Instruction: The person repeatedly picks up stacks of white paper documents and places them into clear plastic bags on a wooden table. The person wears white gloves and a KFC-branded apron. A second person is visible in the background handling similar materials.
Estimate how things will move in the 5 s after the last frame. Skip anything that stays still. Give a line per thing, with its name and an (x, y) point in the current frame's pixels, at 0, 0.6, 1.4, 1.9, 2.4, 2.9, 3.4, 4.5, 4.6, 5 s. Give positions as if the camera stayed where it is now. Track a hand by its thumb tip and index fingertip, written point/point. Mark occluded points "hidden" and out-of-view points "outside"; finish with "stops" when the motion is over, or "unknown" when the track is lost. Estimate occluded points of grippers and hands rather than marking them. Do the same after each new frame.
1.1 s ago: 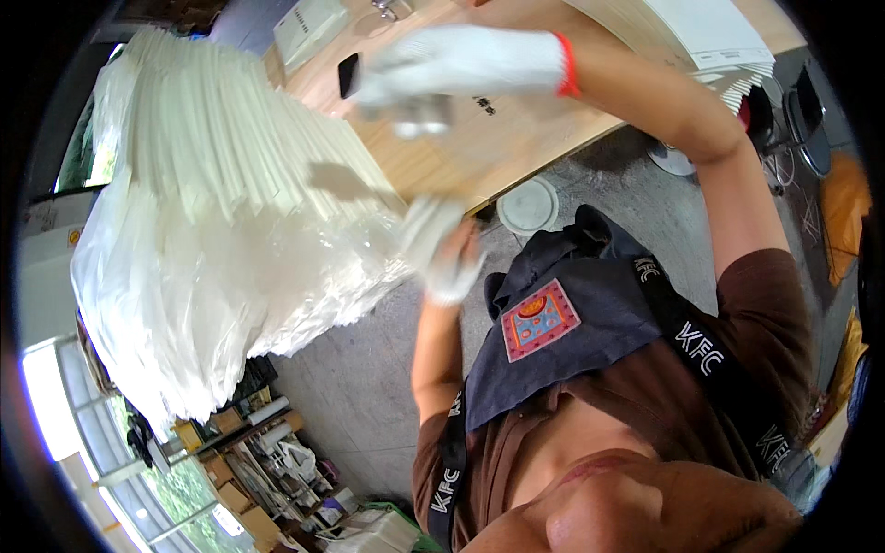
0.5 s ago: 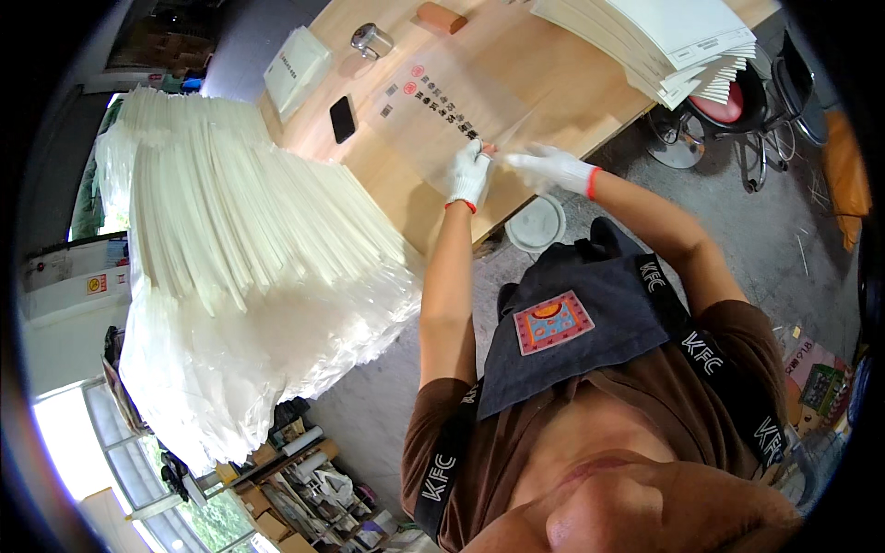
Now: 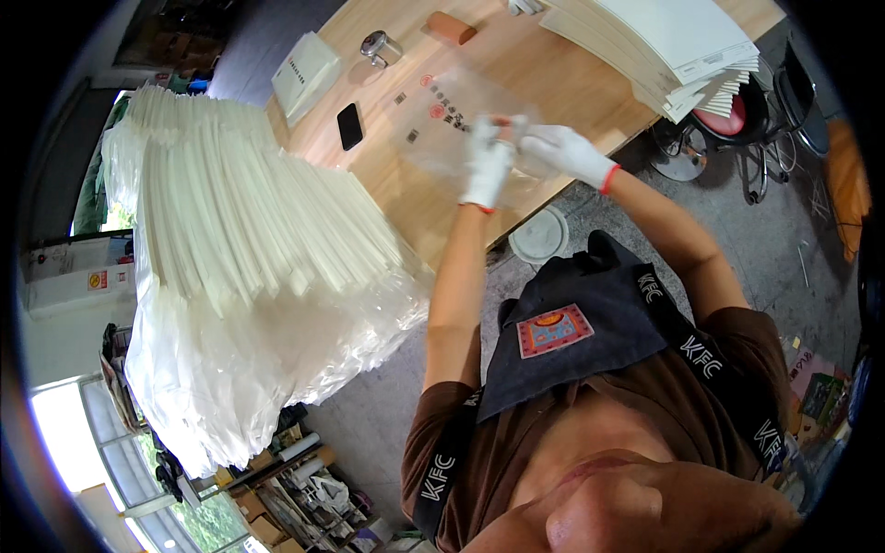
clear printed plastic bag: (459, 124) (497, 122) (473, 169) (494, 182) (451, 177) (491, 146) (513, 196) (280, 254) (197, 303) (159, 321)
white paper document set: (678, 33) (660, 15) (603, 78) (624, 110) (553, 172) (514, 170) (522, 208) (268, 209) (175, 264) (151, 291)
left hand: (513, 132)/(508, 125) (552, 131)/(552, 129) (541, 112)/(543, 86) (594, 144)/(573, 95) (579, 221)/(578, 185) (559, 176)/(562, 167) (501, 289)/(494, 297) (234, 388)/(218, 374) (119, 438)/(120, 417) (202, 435)/(193, 442)
right hand: (530, 144)/(530, 147) (671, 104)/(666, 79) (695, 110)/(684, 97) (633, 137)/(630, 131) (610, 178)/(605, 176) (562, 203)/(562, 182) (615, 245)/(625, 240) (427, 127)/(410, 131) (267, 132)/(275, 148) (139, 205)/(176, 224)

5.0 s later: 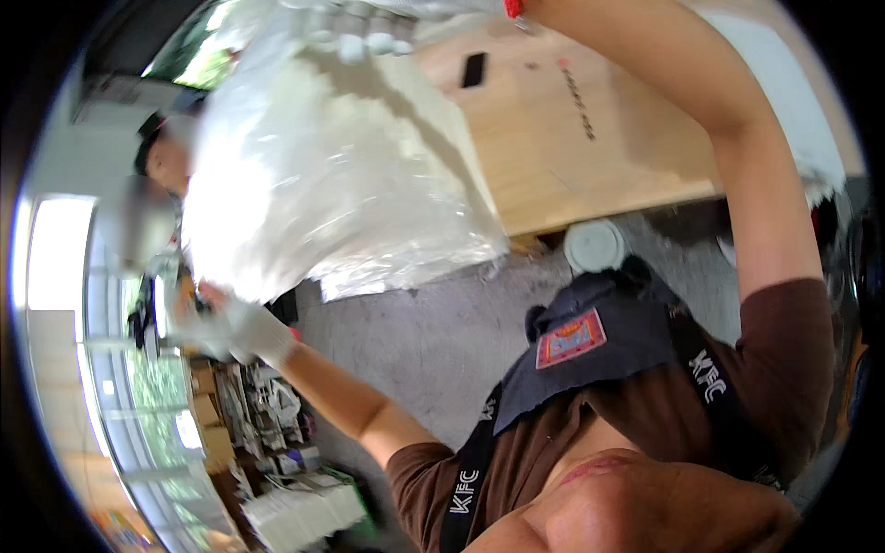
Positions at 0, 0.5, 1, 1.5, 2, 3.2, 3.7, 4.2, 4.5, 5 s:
clear printed plastic bag: (249, 124) hidden hidden hidden (304, 132) stops
white paper document set: (249, 104) hidden hidden hidden (306, 123) stops
clear printed plastic bag: (578, 108) (575, 117) (583, 114) (644, 158) (645, 118) (612, 152) (627, 132) (599, 167) (603, 198) (607, 184)
white paper document set: (795, 97) (795, 97) (795, 97) (795, 97) (795, 108) (712, 158) (641, 161) (612, 202) (606, 204) (605, 167)
left hand: (214, 273)/(198, 280) (594, 186)/(585, 180) (578, 129)/(576, 131) (681, 216)/(694, 206) (675, 150)/(675, 147) (603, 95)/(611, 76) (655, 209)/(680, 194) (615, 250)/(621, 235) (554, 281)/(545, 285) (548, 283)/(545, 280)
right hand: (306, 8)/(323, 47) (662, 177)/(649, 191) (616, 172)/(619, 173) (627, 176)/(629, 163) (770, 160)/(770, 141) (728, 227)/(735, 221) (657, 184)/(659, 176) (670, 213)/(678, 183) (675, 273)/(681, 273) (686, 263)/(688, 264)

